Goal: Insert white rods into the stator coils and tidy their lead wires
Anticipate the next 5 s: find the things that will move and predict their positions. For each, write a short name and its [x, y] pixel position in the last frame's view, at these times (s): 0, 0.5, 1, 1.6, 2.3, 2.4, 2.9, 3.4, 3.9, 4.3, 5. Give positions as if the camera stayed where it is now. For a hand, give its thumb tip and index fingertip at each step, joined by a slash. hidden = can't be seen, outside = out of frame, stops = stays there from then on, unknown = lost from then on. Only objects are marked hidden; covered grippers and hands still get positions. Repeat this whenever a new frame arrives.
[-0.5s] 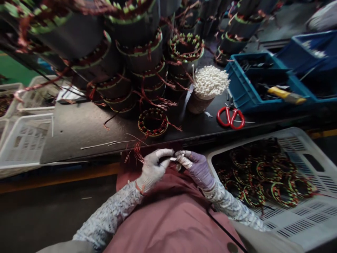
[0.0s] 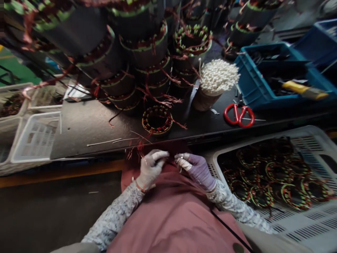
thin white plastic rod: [178, 149] [179, 140] [167, 143] [164, 139] [165, 134] [165, 134] [165, 134] [165, 133] [165, 133] [168, 134] [171, 137]
left hand: [163, 157]/[166, 153] [99, 161]/[108, 153] [156, 135]/[162, 124] [159, 135]/[163, 119] [160, 133]/[163, 117] [160, 130]/[160, 114] [162, 129]/[167, 124] [162, 128]/[163, 116] [163, 127]/[167, 126] [162, 130]/[168, 128] [153, 139]/[153, 120]
right hand: [178, 157]/[176, 156] [195, 171]/[189, 164] [181, 164]/[174, 160] [178, 157]/[173, 154] [173, 145]/[168, 142] [169, 140]/[166, 135] [165, 137]/[166, 138] [168, 135]/[169, 136] [165, 136]/[166, 137] [166, 130]/[167, 134] [193, 122]/[188, 114]

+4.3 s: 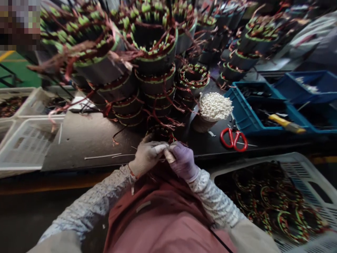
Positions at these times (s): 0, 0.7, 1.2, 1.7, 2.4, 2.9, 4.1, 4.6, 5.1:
thin white plastic rod: [171, 157] [174, 160] [176, 177] [184, 166] [192, 155] [193, 146] [193, 145] [199, 148] [193, 149]
thin white plastic rod: hidden hidden hidden hidden hidden [170, 169] [166, 157] [167, 167] [167, 177]
left hand: [165, 152]/[171, 150] [155, 160]/[157, 141] [142, 144]/[148, 145] [151, 149]/[161, 144] [155, 155]/[163, 152] [159, 154]/[167, 142] [163, 152]/[167, 152] [163, 154]/[167, 153] unknown
right hand: [169, 153]/[170, 156] [196, 149]/[191, 141] [160, 155]/[155, 145] [170, 155]/[160, 149] unknown

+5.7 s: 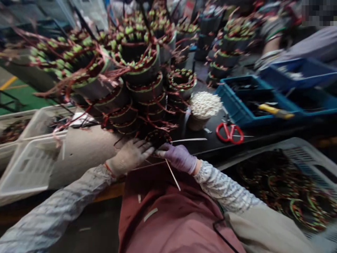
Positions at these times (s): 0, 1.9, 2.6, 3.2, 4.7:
thin white plastic rod: [190, 140] [174, 122] [172, 119] stops
thin white plastic rod: [173, 174] [189, 146] [189, 140] [188, 140] [187, 140]
thin white plastic rod: hidden hidden hidden [169, 171] [165, 155]
left hand: [148, 159]/[155, 155] [159, 160]/[162, 152] [162, 159]/[163, 150] [161, 159]/[164, 148] [160, 156]/[165, 156]

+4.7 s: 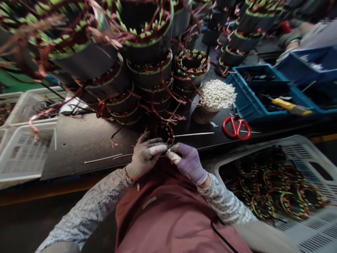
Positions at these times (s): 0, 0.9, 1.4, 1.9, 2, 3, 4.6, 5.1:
wound stator coil with green inserts: [161, 135] [162, 135] [159, 134] [159, 137] [157, 141] [152, 143] [80, 122] [80, 122]
wound stator coil with green inserts: [82, 46] [82, 46] [82, 46] [82, 46] [82, 46] [82, 46] [82, 46] [128, 106]
red-handled scissors: [236, 126] [236, 126] [236, 126] [236, 126] [233, 125] [190, 166] hidden [241, 127]
thin white plastic rod: [176, 110] hidden hidden hidden [170, 113] [167, 115] hidden hidden
thin white plastic rod: [194, 134] [195, 134] [193, 134] [194, 135] [191, 134] [186, 139] hidden hidden
thin white plastic rod: [168, 150] hidden hidden [174, 158] [177, 163] [153, 149] hidden hidden
left hand: [163, 151]/[168, 150] [163, 151]/[168, 151] [163, 154]/[168, 151] [157, 151]/[161, 144] [157, 156]/[159, 148] [153, 159]/[154, 153] outside unknown
right hand: [168, 153]/[167, 155] [165, 148]/[164, 149] [175, 150]/[169, 158] [232, 128]/[240, 129] [229, 125]/[239, 126] [183, 160]/[180, 147] unknown

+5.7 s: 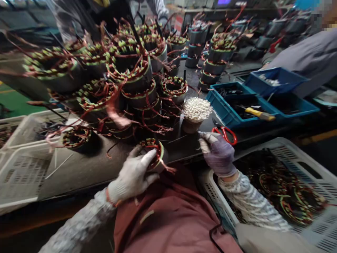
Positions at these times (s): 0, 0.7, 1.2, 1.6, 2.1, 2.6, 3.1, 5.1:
wound stator coil with green inserts: [150, 155] [154, 149] [156, 148] [157, 147] stops
thin white plastic rod: hidden hidden hidden [170, 170] [167, 163] [164, 158] [164, 159] [190, 145]
left hand: [155, 174]/[156, 153] [147, 161]/[152, 156] [156, 160]/[159, 150] [159, 161]/[162, 148] [159, 157]/[158, 143] [160, 156]/[165, 154] [161, 160]/[161, 144] [158, 159]/[162, 156]
right hand: [202, 139]/[200, 134] [206, 107]/[204, 107] unknown

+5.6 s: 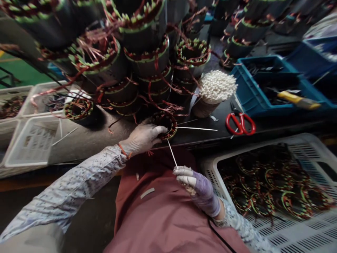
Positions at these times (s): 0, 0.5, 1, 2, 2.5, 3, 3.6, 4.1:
thin white plastic rod: [197, 129] [197, 129] [196, 127] [195, 129] [189, 133] [191, 120] [183, 102] [181, 104]
thin white plastic rod: [172, 153] [162, 140] [166, 141] [168, 152] [158, 152] [184, 156] [196, 127] [196, 127]
left hand: [160, 140]/[166, 130] [162, 137]/[165, 128] [164, 137]/[169, 136] [164, 137]/[169, 130] [148, 134]/[158, 130] [149, 142]/[157, 138] [160, 141]/[163, 133] [163, 141]/[165, 135]
right hand: [184, 180]/[177, 179] [169, 148]/[167, 145] [165, 141]/[165, 143] [169, 158]/[172, 163] [203, 102]/[199, 100] [206, 91]/[207, 88] [187, 153]/[189, 152] [184, 180]/[177, 178]

